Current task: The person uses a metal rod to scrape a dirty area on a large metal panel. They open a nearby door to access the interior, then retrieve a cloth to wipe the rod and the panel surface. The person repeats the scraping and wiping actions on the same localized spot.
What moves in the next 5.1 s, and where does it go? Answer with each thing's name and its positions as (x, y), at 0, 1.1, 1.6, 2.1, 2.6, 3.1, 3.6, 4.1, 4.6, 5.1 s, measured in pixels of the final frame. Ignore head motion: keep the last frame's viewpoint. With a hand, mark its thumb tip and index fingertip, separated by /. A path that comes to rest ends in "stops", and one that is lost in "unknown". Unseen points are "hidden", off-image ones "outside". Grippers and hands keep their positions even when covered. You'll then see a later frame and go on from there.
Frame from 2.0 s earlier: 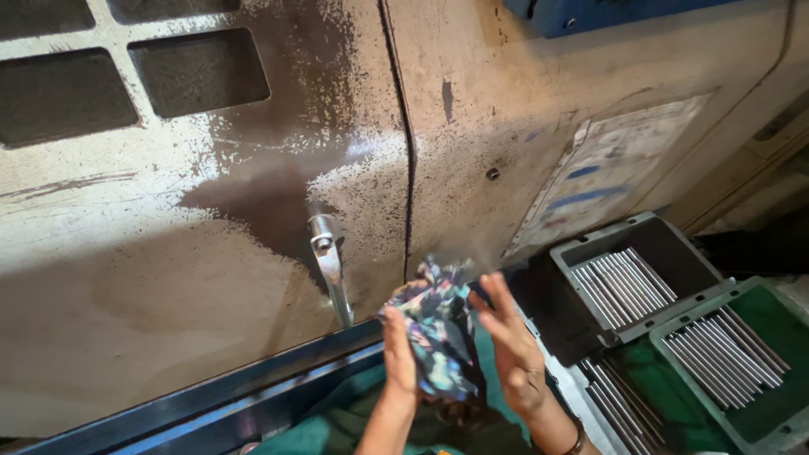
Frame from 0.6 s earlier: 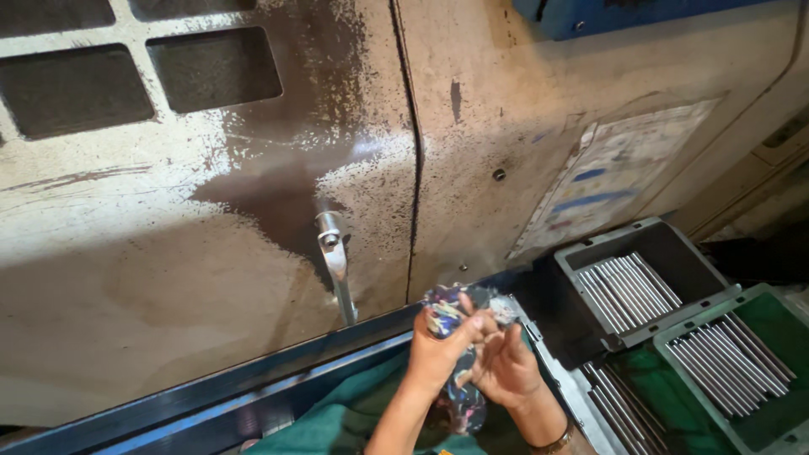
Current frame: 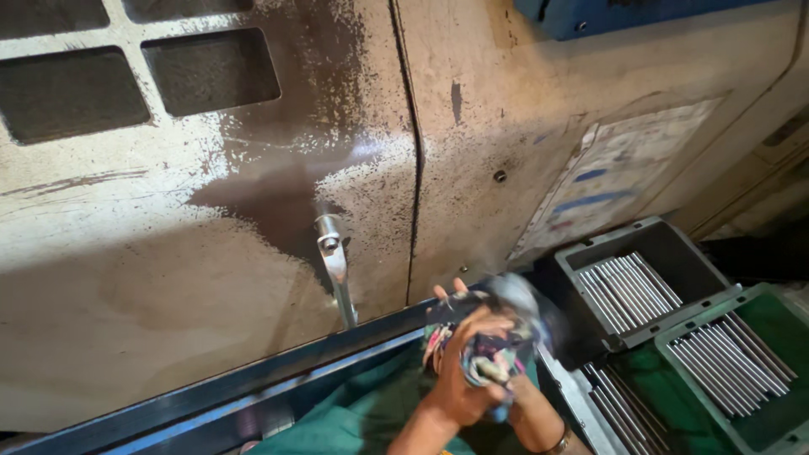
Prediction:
dark floral cloth: (490, 344) (488, 333) (515, 317) (582, 350) (574, 354) (571, 360) (561, 351) (543, 384) (497, 436) (497, 436)
metal rod: hidden hidden hidden hidden hidden hidden hidden (611, 296) (531, 307) (474, 343)
left hand: (505, 384)/(493, 339) (475, 316)/(451, 276) (508, 326)/(492, 291) (566, 344)/(568, 339) (542, 338)/(543, 337) (543, 344)/(539, 342) (571, 364)/(560, 324) (532, 387)/(529, 333) (501, 342)/(491, 334) (475, 341)/(459, 346)
right hand: (493, 333)/(460, 295) (490, 336)/(476, 318) (543, 308)/(511, 302) (596, 372)/(595, 370) (603, 374)/(596, 355) (602, 364)/(599, 356) (572, 338)/(565, 328) (683, 280)/(678, 267) (588, 274)/(580, 266) (469, 348)/(444, 311)

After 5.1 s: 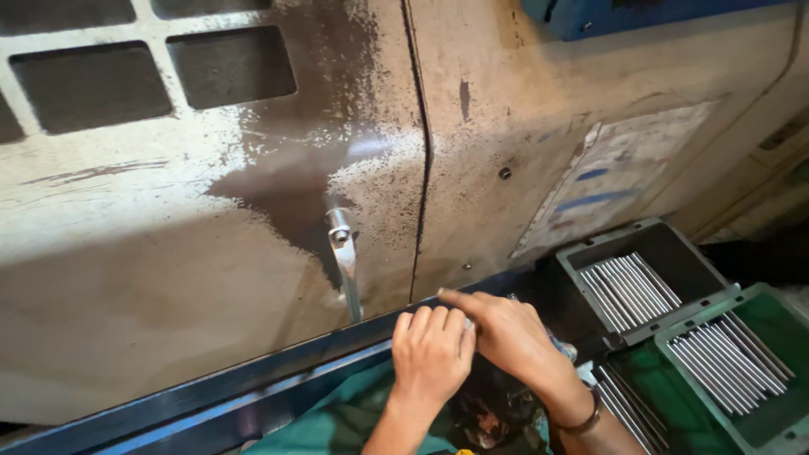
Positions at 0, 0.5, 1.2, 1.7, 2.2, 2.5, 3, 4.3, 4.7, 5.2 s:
metal rod: (473, 324) (476, 237) (470, 218) (442, 237) (462, 229) (498, 205) (421, 212) (413, 231) (426, 231) (402, 234)
left hand: (474, 321)/(459, 326) (368, 284)/(351, 274) (347, 277)/(336, 267) (350, 285)/(365, 265) (351, 284)/(377, 258) (354, 284)/(378, 258) (358, 286)/(374, 260) (352, 290)/(376, 261) stops
right hand: (468, 330)/(445, 295) (463, 250)/(474, 224) (507, 211)/(487, 209) (481, 212)/(460, 218) (504, 209)/(456, 219) (534, 214)/(491, 200) (400, 249)/(414, 228) (389, 251)/(396, 229) (400, 249)/(409, 224) (379, 257)/(388, 236)

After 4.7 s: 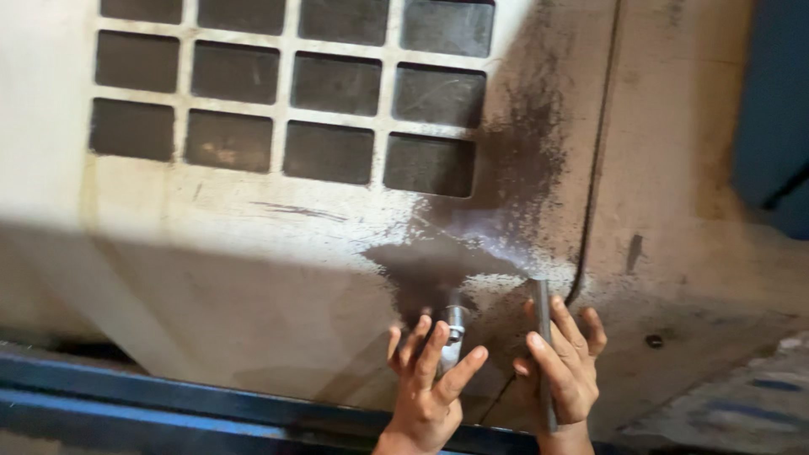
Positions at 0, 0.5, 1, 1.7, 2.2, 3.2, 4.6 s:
metal rod: (546, 351) (520, 344) (513, 341) (507, 335) (495, 340) (625, 345) (551, 331)
left hand: (446, 368)/(483, 352) (447, 368)/(482, 352) (448, 368)/(479, 348) (449, 377)/(470, 352) (437, 365)/(460, 347) (440, 362)/(461, 351) (437, 360)/(457, 353)
right hand: (514, 358)/(531, 338) (490, 357)/(506, 340) (489, 347)/(498, 335) (476, 348)/(490, 327) (469, 352)/(479, 329) (605, 359)/(614, 326) (524, 321)/(535, 301)

